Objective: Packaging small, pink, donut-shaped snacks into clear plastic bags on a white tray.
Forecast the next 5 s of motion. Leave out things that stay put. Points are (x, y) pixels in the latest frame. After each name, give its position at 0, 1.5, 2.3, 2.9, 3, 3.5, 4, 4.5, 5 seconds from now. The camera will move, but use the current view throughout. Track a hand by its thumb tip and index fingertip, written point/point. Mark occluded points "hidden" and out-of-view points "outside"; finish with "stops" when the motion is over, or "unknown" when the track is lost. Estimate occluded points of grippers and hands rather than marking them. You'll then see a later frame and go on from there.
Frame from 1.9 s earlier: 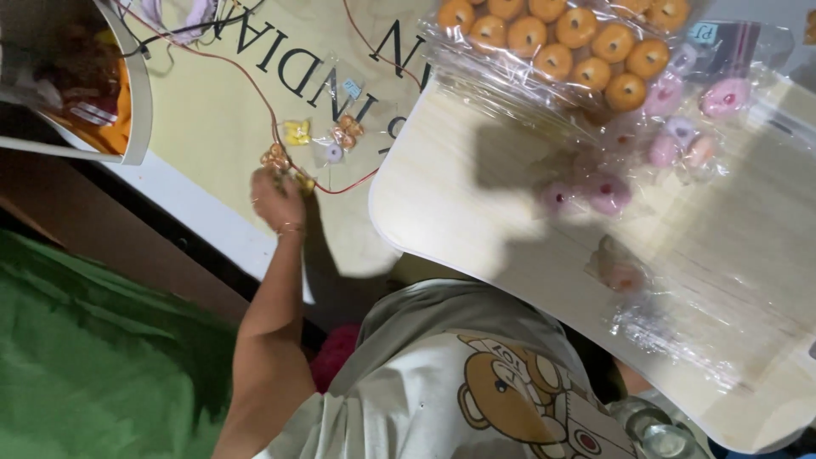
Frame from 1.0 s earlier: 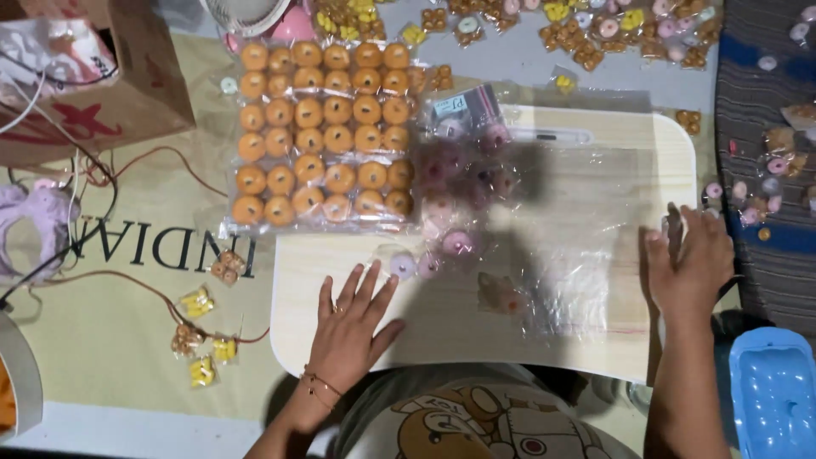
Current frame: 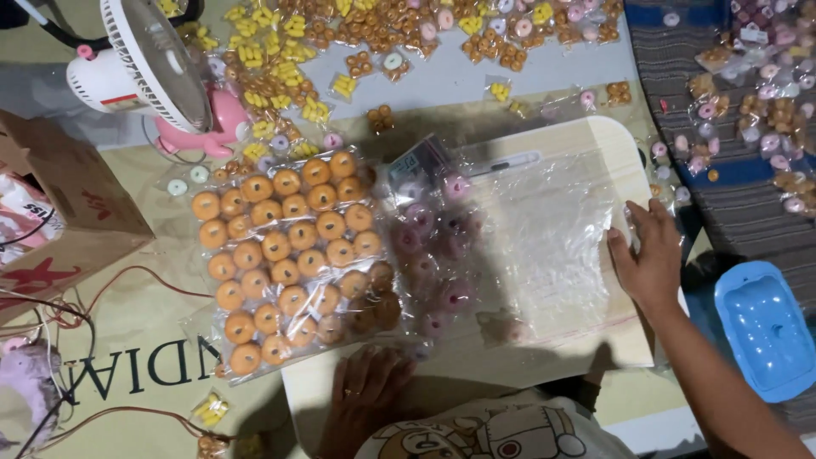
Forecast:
clear plastic bag: (551, 249) (551, 249) (546, 201) (548, 214) (548, 214) (548, 214) (534, 222) (527, 221) (553, 210)
left hand: (389, 391)/(407, 361) (389, 391)/(379, 349) (390, 393)/(381, 350) (388, 393)/(379, 349) (388, 393)/(378, 349) (439, 367)/(440, 345) (485, 336)/(472, 301) (516, 315)/(501, 275) (526, 318)/(505, 282)
right hand: (612, 236)/(632, 208) (581, 213)/(588, 177) (565, 133)/(573, 109) (560, 152)/(577, 113) (558, 225)/(561, 201) (529, 270)/(535, 248) (523, 264)/(534, 246) (535, 250)/(532, 244) (578, 214)/(564, 220)

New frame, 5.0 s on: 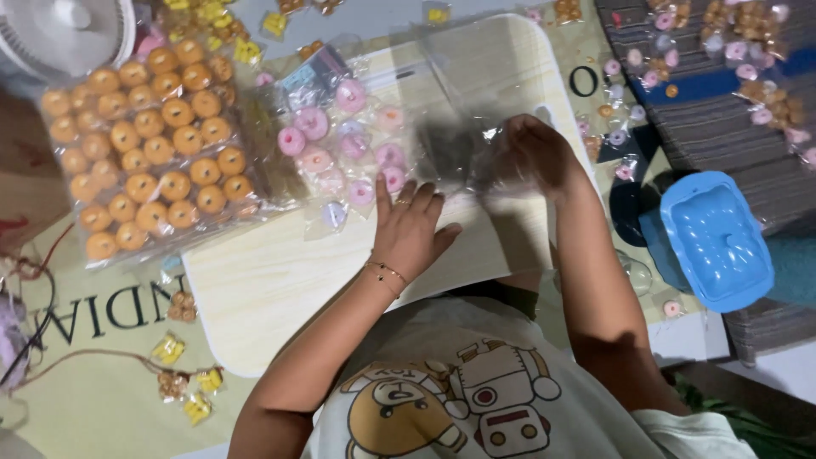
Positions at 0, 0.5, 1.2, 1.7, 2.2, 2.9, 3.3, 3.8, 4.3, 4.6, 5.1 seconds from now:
clear plastic bag: (482, 115) (550, 108) (595, 91) (662, 89) (717, 116) (698, 125) (616, 152) (386, 217) (405, 244) (433, 276) (466, 210)
left hand: (460, 226)/(440, 194) (456, 225)/(444, 193) (452, 223)/(443, 191) (455, 220)/(441, 195) (454, 195)/(447, 191) (528, 233)/(522, 202) (553, 200)/(556, 174) (242, 199)/(238, 183) (281, 206)/(279, 206) (304, 204)/(301, 210) (397, 257)/(346, 202)
right hand: (517, 125)/(504, 133) (633, 86)/(606, 85) (688, 71)/(671, 68) (719, 70)/(688, 64) (778, 103)/(758, 91) (745, 106)/(713, 94) (612, 183)/(613, 145) (479, 171)/(493, 125) (524, 158)/(529, 122) (485, 260)/(474, 204) (574, 181)/(557, 210)

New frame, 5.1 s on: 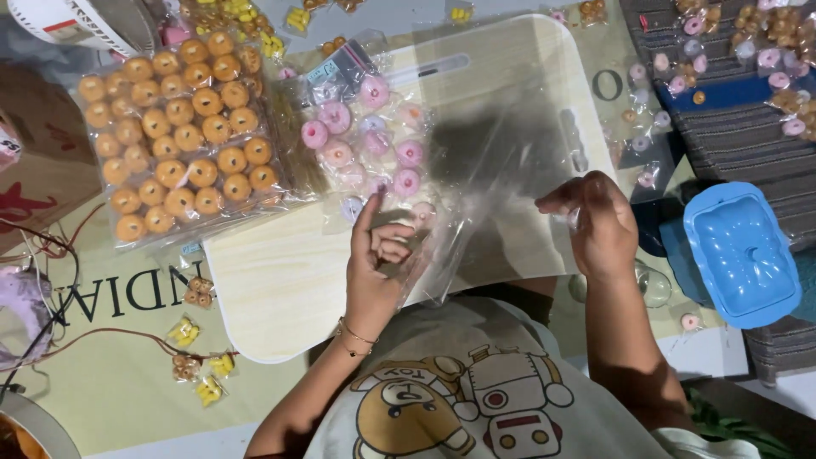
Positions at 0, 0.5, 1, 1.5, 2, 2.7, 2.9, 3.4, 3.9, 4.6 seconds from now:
clear plastic bag: (491, 210) (526, 234) (569, 232) (556, 246) (469, 179) (471, 182) (472, 182) (471, 171) (482, 184) (499, 196)
left hand: (417, 255)/(369, 198) (461, 265)/(472, 237) (501, 316)/(507, 260) (492, 296)/(491, 241) (434, 224)/(423, 206) (426, 224)/(423, 206) (428, 223)/(420, 203) (453, 256)/(423, 202) (456, 257)/(465, 228) (461, 266)/(480, 249)
right hand: (599, 186)/(580, 214) (598, 208)/(595, 231) (650, 199)/(635, 230) (650, 196)/(635, 227) (540, 208)/(544, 166) (483, 282)/(471, 263) (472, 281)/(452, 259) (471, 252)/(450, 228) (465, 221)/(471, 177) (481, 205)/(513, 152)

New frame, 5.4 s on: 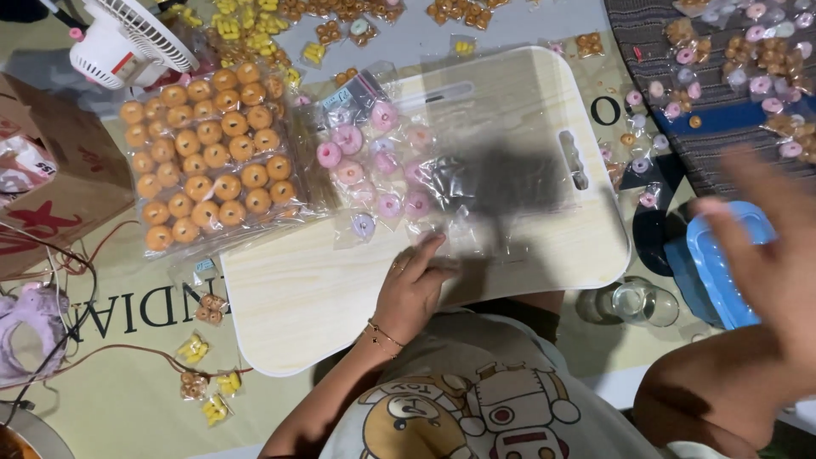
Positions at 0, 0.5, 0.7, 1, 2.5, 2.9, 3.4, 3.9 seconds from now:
clear plastic bag: (472, 204) (470, 202) (468, 205) (463, 207) (458, 217) (472, 204) (489, 206) (472, 232)
left hand: (442, 277)/(451, 269) (452, 271)/(460, 271) (452, 271)/(458, 278) (448, 269)/(454, 277) (402, 237)/(412, 198) (460, 287)/(478, 244) (490, 303)/(515, 271) (460, 265)/(467, 227)

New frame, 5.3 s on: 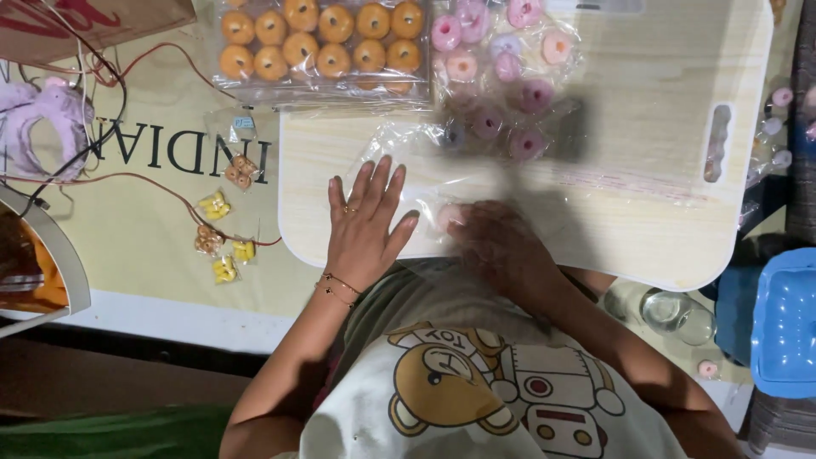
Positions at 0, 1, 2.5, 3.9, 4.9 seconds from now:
clear plastic bag: (427, 198) (434, 209) (479, 206) (473, 212) (477, 193)
wrapped peach donut snack: (451, 218) (436, 190) (484, 176) (438, 151) (429, 124)
left hand: (414, 217)/(401, 170) (451, 248)/(426, 154) (451, 217)/(438, 155) (430, 224)/(407, 162) (427, 213)/(410, 154)
right hand: (454, 250)/(451, 235) (448, 233)/(441, 211) (474, 208)/(463, 188) (448, 196)/(433, 170) (433, 182)/(422, 141)

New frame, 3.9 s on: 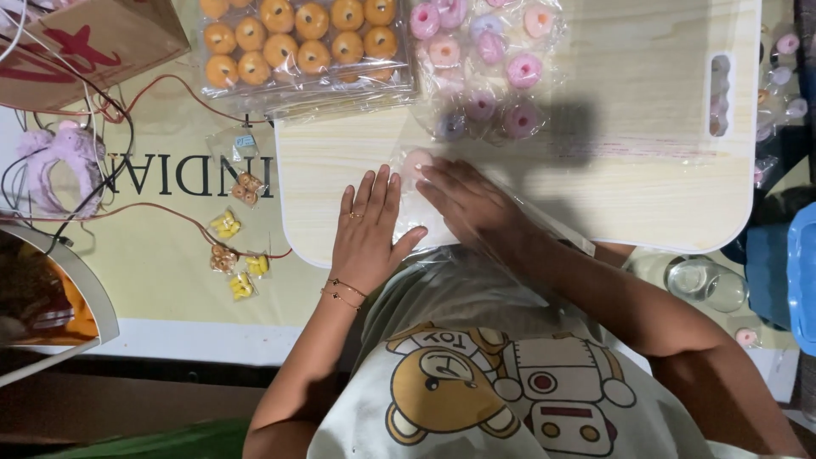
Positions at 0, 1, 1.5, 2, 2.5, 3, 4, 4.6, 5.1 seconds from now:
clear plastic bag: (465, 217) (467, 197) (464, 197) (471, 196) (469, 203) (473, 199) (474, 193) (465, 196) (467, 198)
wrapped peach donut snack: (417, 164) (406, 140) stops
wrapped pink donut snack: (522, 120) (522, 120) (522, 120) (522, 120) (522, 120) (524, 130) (649, 136) (646, 182) (560, 225)
left hand: (426, 233)/(396, 177) (421, 223)/(397, 168) (419, 196)/(409, 145) (417, 197)/(409, 139) (422, 201)/(404, 138) (440, 212)/(419, 156) (445, 211)/(430, 158) (518, 252)/(500, 181) (516, 232)/(525, 185)
right hand: (438, 205)/(419, 181) (423, 192)/(406, 155) (434, 203)/(420, 161) (449, 221)/(439, 179) (622, 202)/(622, 192) (538, 138)/(537, 111) (644, 137)/(665, 116) (651, 189)/(663, 164) (569, 240)/(569, 202)

